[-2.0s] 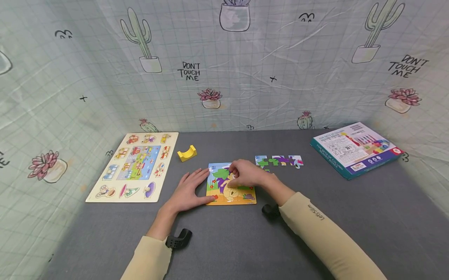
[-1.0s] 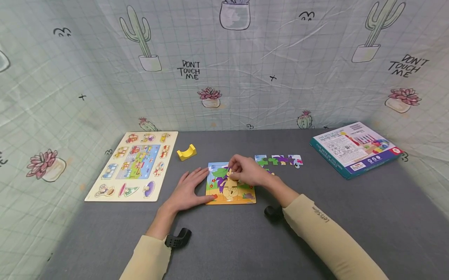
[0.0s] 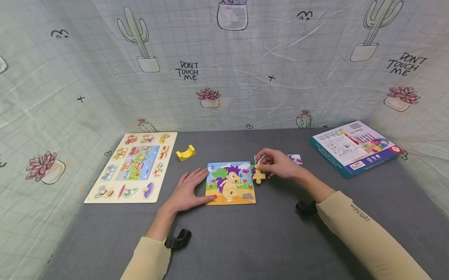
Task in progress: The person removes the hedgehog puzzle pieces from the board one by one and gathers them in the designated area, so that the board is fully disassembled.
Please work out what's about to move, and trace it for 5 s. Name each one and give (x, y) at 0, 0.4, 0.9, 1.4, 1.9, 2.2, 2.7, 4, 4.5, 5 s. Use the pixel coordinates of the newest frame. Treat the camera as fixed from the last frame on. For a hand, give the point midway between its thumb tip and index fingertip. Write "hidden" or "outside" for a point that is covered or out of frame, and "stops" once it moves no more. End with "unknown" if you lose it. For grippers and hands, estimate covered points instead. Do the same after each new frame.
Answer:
tan hedgehog torso puzzle piece: (259, 175) (272, 175) (281, 177) stops
right hand: (256, 165) (270, 165) (277, 168) (279, 168) (278, 174) (278, 174) (279, 174) (250, 164) (241, 171) (238, 178)

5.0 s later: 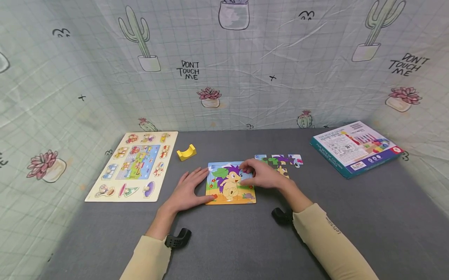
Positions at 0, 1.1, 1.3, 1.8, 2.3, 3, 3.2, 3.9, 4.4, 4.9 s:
hedgehog snout and flower puzzle piece: (245, 180) (245, 181) (246, 181) (244, 180) (244, 178) (244, 177) (247, 175) (270, 170) (284, 170) (297, 173)
right hand: (239, 177) (238, 183) (238, 183) (238, 180) (237, 179) (239, 176) (243, 173) (270, 167) (284, 168) (296, 169)

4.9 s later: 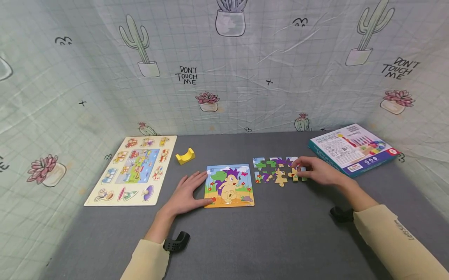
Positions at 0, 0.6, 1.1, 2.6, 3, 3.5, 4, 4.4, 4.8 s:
right hand: (294, 171) (293, 172) (293, 175) (266, 164) (240, 170) (219, 182) (211, 192) stops

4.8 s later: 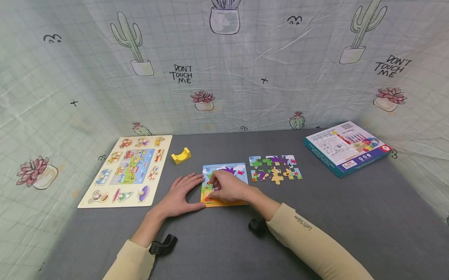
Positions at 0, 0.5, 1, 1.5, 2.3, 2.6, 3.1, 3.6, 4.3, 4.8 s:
orange corner puzzle piece with red apples: (209, 197) (210, 196) (214, 192) (241, 187) (261, 191) stops
right hand: (208, 192) (208, 188) (213, 182) (240, 179) (260, 183) (259, 184) (258, 190) (258, 191) (242, 183) (225, 190)

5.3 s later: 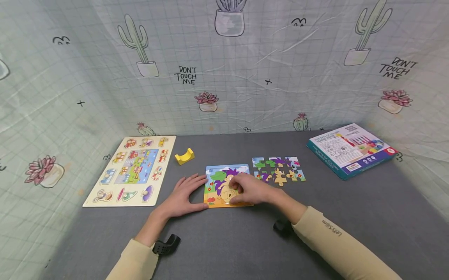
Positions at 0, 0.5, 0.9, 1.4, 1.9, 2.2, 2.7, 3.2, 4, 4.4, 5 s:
tan hedgehog belly and feet puzzle piece: (229, 196) (228, 195) (227, 195) (227, 193) (234, 191) (250, 188) (269, 186) (278, 191) (282, 192) stops
right hand: (228, 196) (228, 197) (230, 194) (230, 192) (237, 186) (252, 182) (271, 182) (282, 186) (285, 187) (284, 189) (284, 193)

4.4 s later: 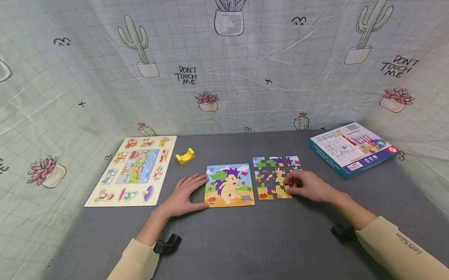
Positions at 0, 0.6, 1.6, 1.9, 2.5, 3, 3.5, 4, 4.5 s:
right hand: (285, 189) (285, 193) (280, 182) (268, 179) (244, 184) (239, 191) stops

